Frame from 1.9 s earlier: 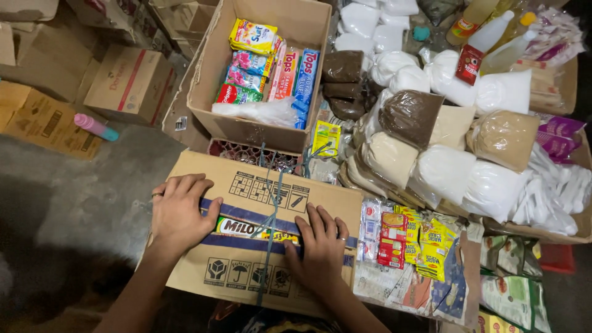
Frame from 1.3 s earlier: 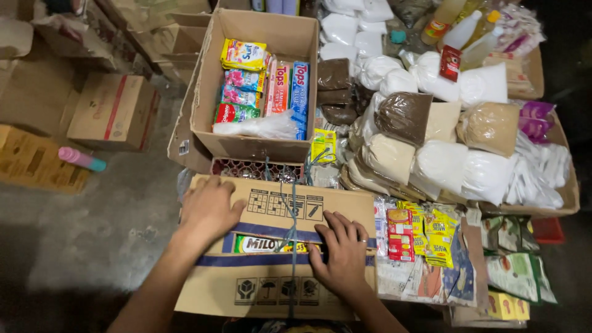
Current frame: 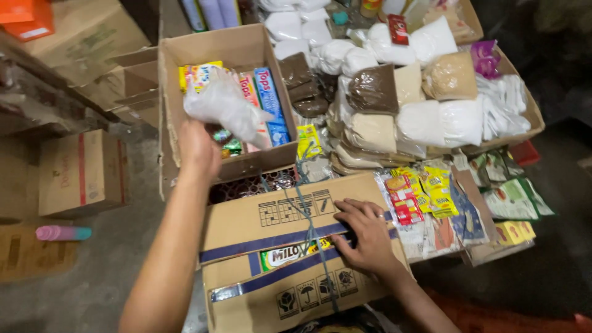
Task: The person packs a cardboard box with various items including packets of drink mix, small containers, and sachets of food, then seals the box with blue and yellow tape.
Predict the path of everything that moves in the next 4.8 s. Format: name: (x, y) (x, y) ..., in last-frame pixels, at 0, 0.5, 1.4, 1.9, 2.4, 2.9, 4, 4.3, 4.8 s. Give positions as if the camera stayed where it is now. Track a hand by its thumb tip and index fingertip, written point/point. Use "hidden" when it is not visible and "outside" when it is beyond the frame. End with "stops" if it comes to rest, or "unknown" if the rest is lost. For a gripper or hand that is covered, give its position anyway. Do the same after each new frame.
bundle of clear plastic bags: (225, 105) (306, 191) (306, 206) (315, 216) (340, 224) (384, 208) (265, 216) (263, 218) (273, 224)
small bundle of yellow sachets: hidden hidden hidden hidden hidden (400, 185) (360, 199) (364, 204) (357, 166)
left hand: (206, 111)/(214, 101) (280, 203)/(285, 189) (298, 236)/(291, 222) (316, 246)/(315, 230) (330, 244)/(319, 224) (390, 234)/(367, 210) (298, 233)/(272, 241) (297, 235)/(270, 243) (306, 238)/(276, 242)
right hand: (334, 235)/(337, 213) (324, 218)/(329, 186) (323, 223)/(319, 212) (332, 229)/(329, 231) (409, 213)/(397, 206) (402, 246)/(390, 233) (354, 218)/(370, 208) (362, 220)/(366, 220) (369, 182)/(368, 166)

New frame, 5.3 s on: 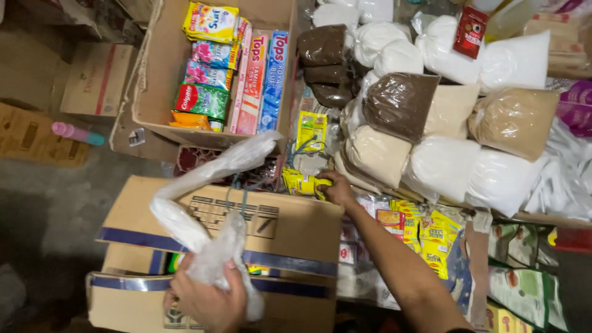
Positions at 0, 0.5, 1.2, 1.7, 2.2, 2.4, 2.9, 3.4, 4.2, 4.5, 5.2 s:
bundle of clear plastic bags: (204, 236) (189, 235) (187, 230) (195, 229) (201, 233) (200, 237) (198, 235) (195, 228) (194, 232) (199, 233) (205, 237)
large stack of yellow Magic Sarap sachets: (438, 242) (443, 230) (443, 237) (390, 209) (310, 139) (311, 139) (296, 173) (318, 171) stops
bunch of red and yellow sachets: (396, 225) (396, 225) (396, 225) (396, 225) (396, 225) (396, 225) (396, 225) (390, 236) (407, 244) (396, 239) (308, 159)
left hand: (230, 261)/(196, 252) (216, 267)/(191, 257) (216, 264)/(189, 254) (219, 257)/(190, 249) (226, 259)/(200, 250) (229, 259)/(202, 253) (226, 255)/(200, 246) (217, 255)/(191, 245) (222, 256)/(194, 251) (226, 258)/(193, 248) (229, 259)/(199, 249)
right hand: (318, 187)/(319, 176) (416, 237)/(420, 231) (432, 252)/(439, 247) (393, 231)/(410, 207) (308, 152)/(313, 143) (306, 152)/(308, 144) (315, 184)/(311, 165) (394, 232)/(397, 221) (404, 244)/(417, 239) (397, 235)/(402, 219) (315, 154)/(318, 145)

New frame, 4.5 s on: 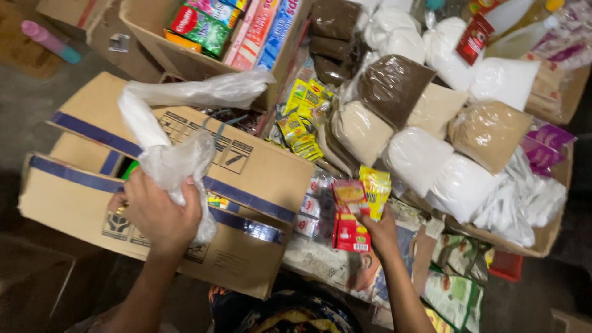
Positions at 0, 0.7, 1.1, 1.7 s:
bunch of red and yellow sachets: (359, 209) (297, 113) (277, 113) (277, 113)
pack of white sachets with red logos: (314, 208) (314, 208) (323, 205) (325, 206)
right hand: (359, 215)/(368, 203) (303, 122)/(307, 116) (329, 192)/(361, 188) (330, 215)/(339, 219)

